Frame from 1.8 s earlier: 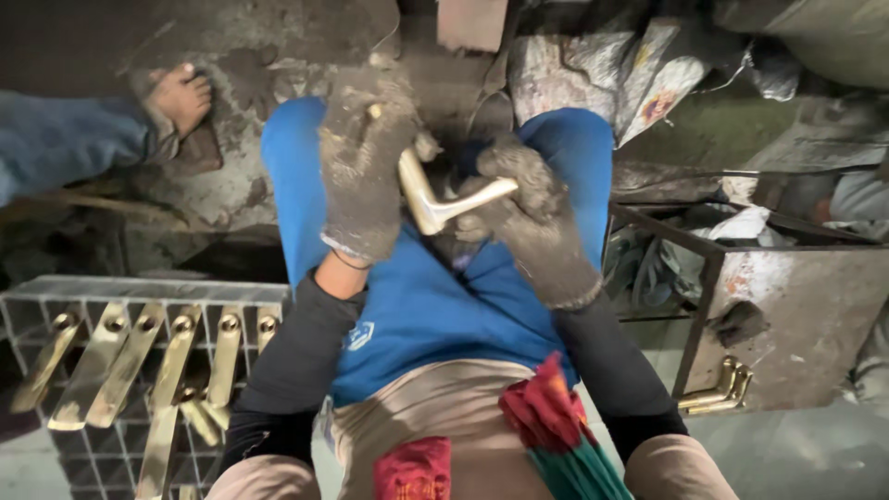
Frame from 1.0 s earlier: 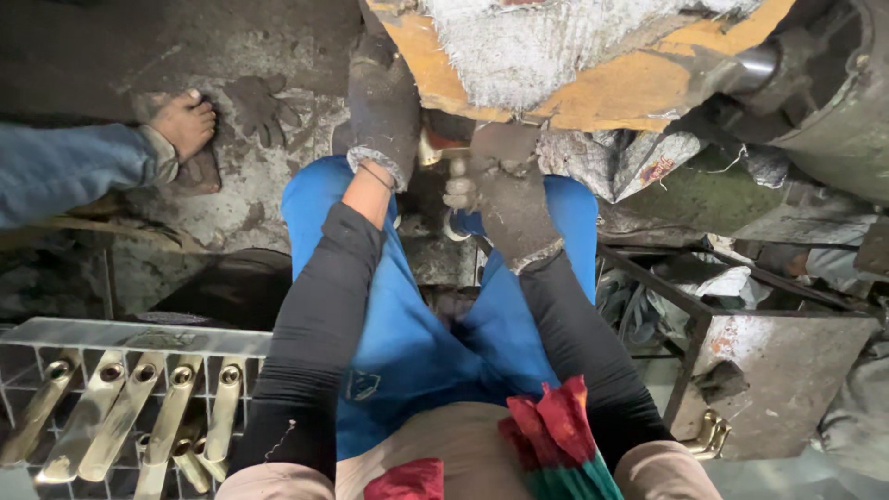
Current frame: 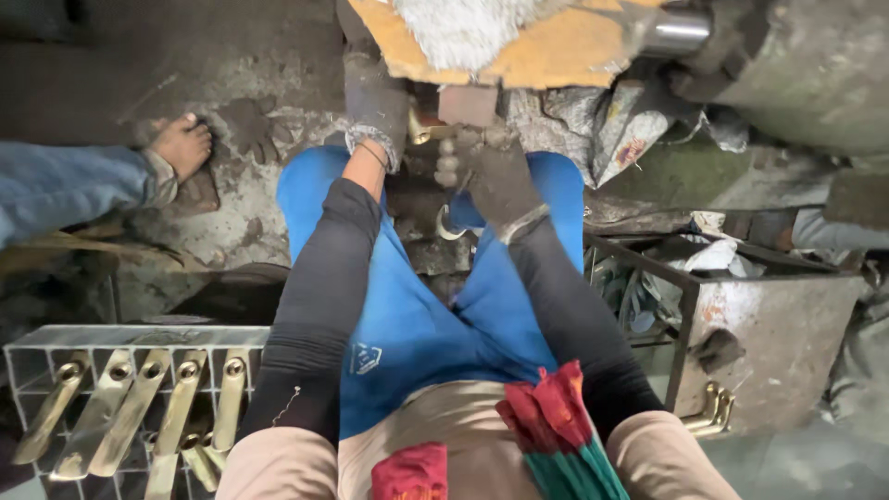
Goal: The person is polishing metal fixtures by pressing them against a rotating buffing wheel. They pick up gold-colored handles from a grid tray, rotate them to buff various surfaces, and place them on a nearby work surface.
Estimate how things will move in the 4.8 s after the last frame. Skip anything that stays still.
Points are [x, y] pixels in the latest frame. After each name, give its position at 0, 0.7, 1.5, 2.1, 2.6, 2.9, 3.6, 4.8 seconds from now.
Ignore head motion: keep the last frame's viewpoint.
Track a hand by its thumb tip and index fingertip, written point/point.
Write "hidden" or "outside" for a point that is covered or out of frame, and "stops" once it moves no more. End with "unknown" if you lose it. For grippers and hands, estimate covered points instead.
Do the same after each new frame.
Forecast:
brass L-shaped handle: [421, 132] [467, 308] [466, 297] [472, 297] [479, 187] [470, 120] [443, 118] [523, 311]
left hand: [389, 48]/[396, 43] [418, 256]/[440, 225] [404, 257]/[428, 227] [422, 253]/[434, 237] [421, 219]/[430, 195] [425, 116]/[414, 102] [418, 91]/[410, 84] [455, 310]/[458, 273]
right hand: [460, 142]/[452, 129] [514, 293]/[529, 257] [509, 274]/[515, 234] [511, 265]/[519, 223] [492, 114]/[474, 127] [449, 118]/[453, 111] [463, 137]/[469, 127] [571, 269]/[555, 218]

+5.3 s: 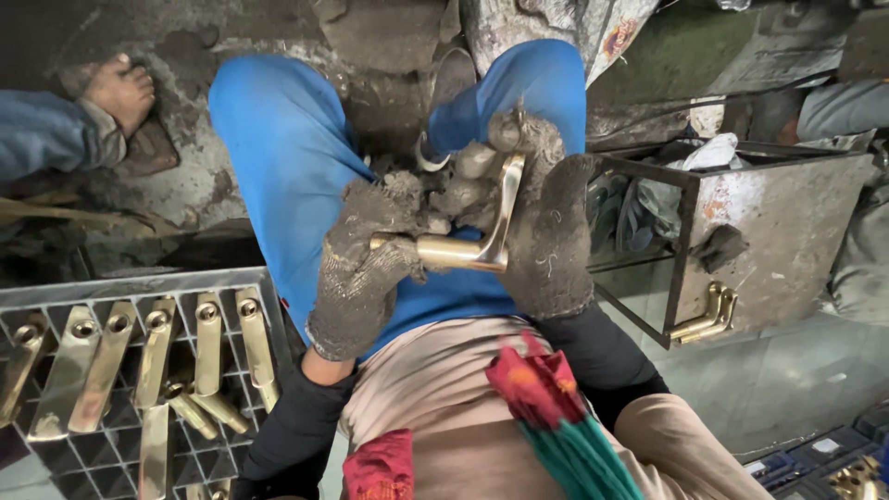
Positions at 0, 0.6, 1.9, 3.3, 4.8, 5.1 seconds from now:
brass L-shaped handle: [483, 247] [496, 255] [433, 123] [421, 162] [401, 30] [379, 36]
dark polishing compound block: [720, 247] [720, 247] [789, 254] [742, 248] [717, 259] [717, 259]
left hand: [414, 254]/[423, 251] [425, 261]/[424, 216] [436, 160]/[422, 120] [414, 178]/[400, 138] [417, 71]/[417, 71] [371, 41]/[370, 28]
right hand: [572, 145]/[507, 140] [575, 158]/[527, 161] [746, 217]/[740, 222] [709, 222]/[709, 234] [394, 56]/[377, 45] [381, 69]/[366, 64]

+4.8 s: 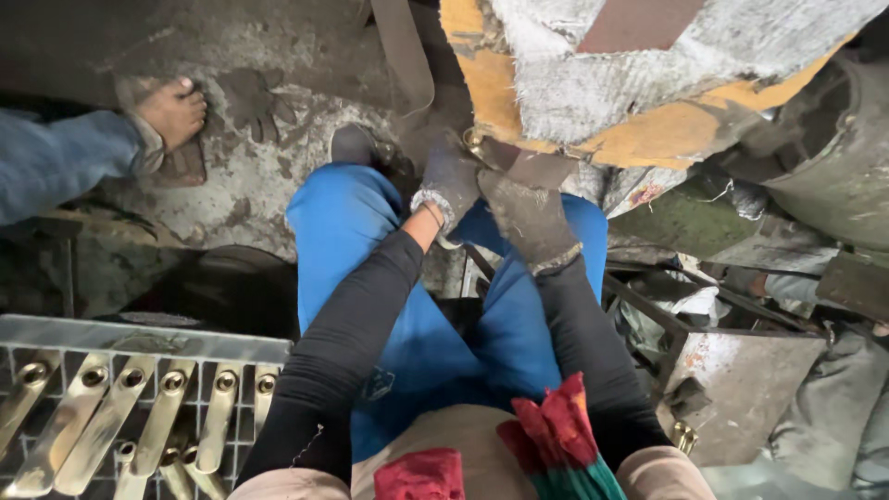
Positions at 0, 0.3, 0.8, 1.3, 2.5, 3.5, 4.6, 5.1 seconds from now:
brass L-shaped handle: [486, 150] [469, 151] [487, 167] [479, 165] [543, 379] hidden [478, 165] [464, 177]
left hand: [478, 171]/[476, 169] [455, 147]/[455, 135] [482, 188]/[485, 174] [474, 181]/[472, 178] [540, 361]/[556, 323] [476, 179]/[473, 172] [482, 174]/[479, 175] [443, 165]/[440, 158]
right hand: [492, 189]/[483, 178] [469, 186]/[456, 176] [499, 189]/[507, 197] [500, 209]/[495, 201] [511, 425]/[523, 379] [493, 204]/[481, 200] [487, 195]/[492, 203] [464, 201]/[463, 204]

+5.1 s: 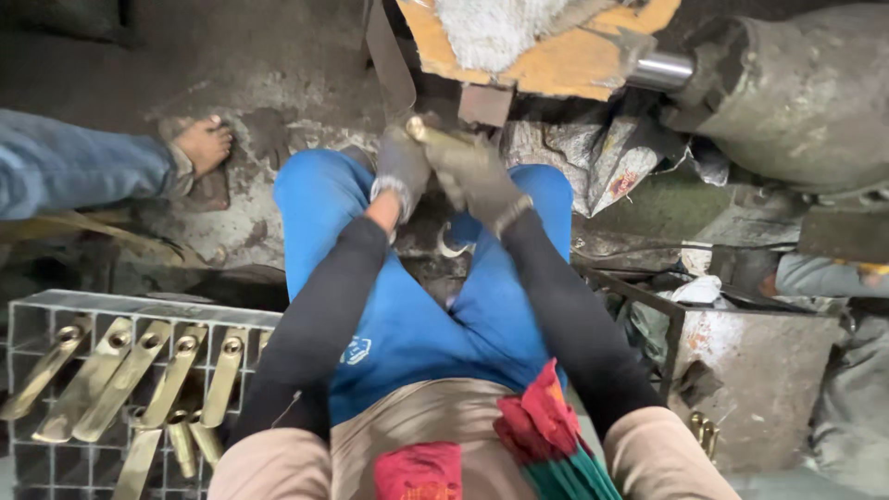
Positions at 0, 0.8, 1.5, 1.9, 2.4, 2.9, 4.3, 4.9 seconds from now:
brass L-shaped handle: [442, 140] [471, 300] [467, 156] [440, 167] [447, 209] [539, 307] [496, 147] hidden
dark polishing compound block: [697, 383] [697, 383] [597, 231] [518, 186] [783, 373] [733, 370] stops
left hand: [425, 137]/[423, 132] [538, 314]/[545, 303] [501, 188]/[495, 181] [480, 189]/[484, 180] [488, 252]/[505, 252] [566, 350]/[598, 333] [464, 136]/[481, 141] [439, 123]/[476, 150]
right hand: [438, 153]/[439, 161] [655, 350]/[671, 343] [566, 251]/[586, 232] [477, 197]/[501, 190] [743, 341]/[730, 342] [551, 328]/[582, 291] [490, 147]/[495, 136] [483, 151]/[489, 144]

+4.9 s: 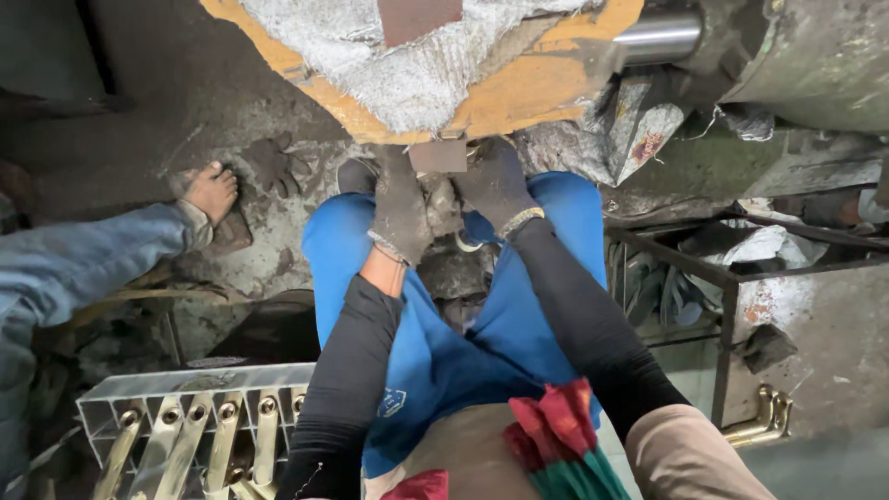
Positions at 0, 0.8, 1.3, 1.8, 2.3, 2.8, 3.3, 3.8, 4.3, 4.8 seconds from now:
brass L-shaped handle: hidden hidden [469, 153] [515, 330] [508, 334] [455, 191] [462, 175] [468, 160] [473, 147] [527, 340]
left hand: [391, 147]/[436, 166] [381, 140]/[433, 169] [412, 155]/[433, 154] [430, 321]/[511, 322] [478, 397]/[489, 321] [444, 226]/[443, 198] [441, 189]/[445, 187] [433, 191]/[439, 183] [455, 184]/[454, 186] [515, 383]/[505, 324]
right hand: [448, 162]/[456, 152] [444, 163]/[452, 147] [459, 160]/[461, 147] [528, 293]/[535, 281] [503, 299]/[522, 293] [458, 190]/[466, 164] [449, 164]/[447, 153] [456, 164]/[452, 148] [457, 182]/[465, 166] [533, 295]/[549, 283]

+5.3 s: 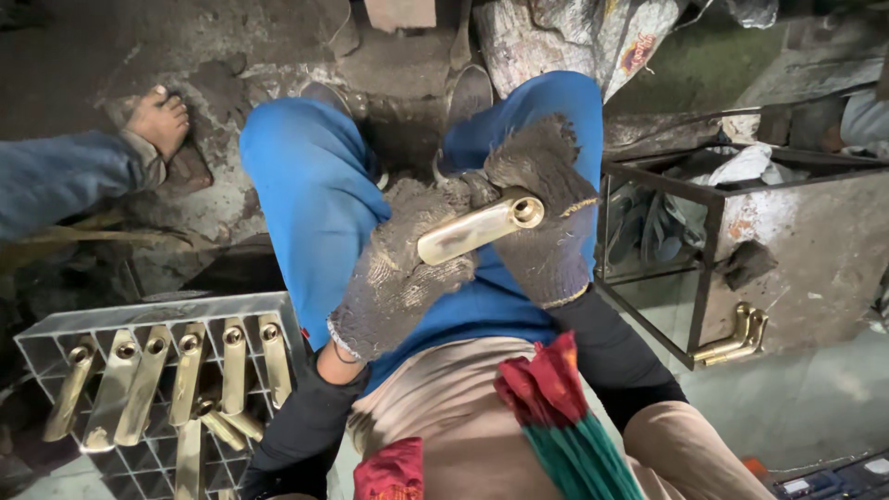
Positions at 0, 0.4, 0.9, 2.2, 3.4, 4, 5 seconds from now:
brass L-shaped handle: [479, 229] [439, 133] hidden [469, 218] hidden [452, 114] [422, 91]
left hand: [469, 273]/[455, 213] [393, 131]/[422, 152] [369, 77]/[375, 58] [422, 232]/[451, 194] [381, 50]/[397, 39] [348, 91]/[447, 104] [410, 121]/[404, 101]
right hand: [492, 189]/[502, 174] [445, 131]/[456, 105] [409, 85]/[422, 73] [463, 213]/[479, 179] [428, 81]/[422, 65] [465, 116]/[463, 103] [429, 92]/[437, 71]

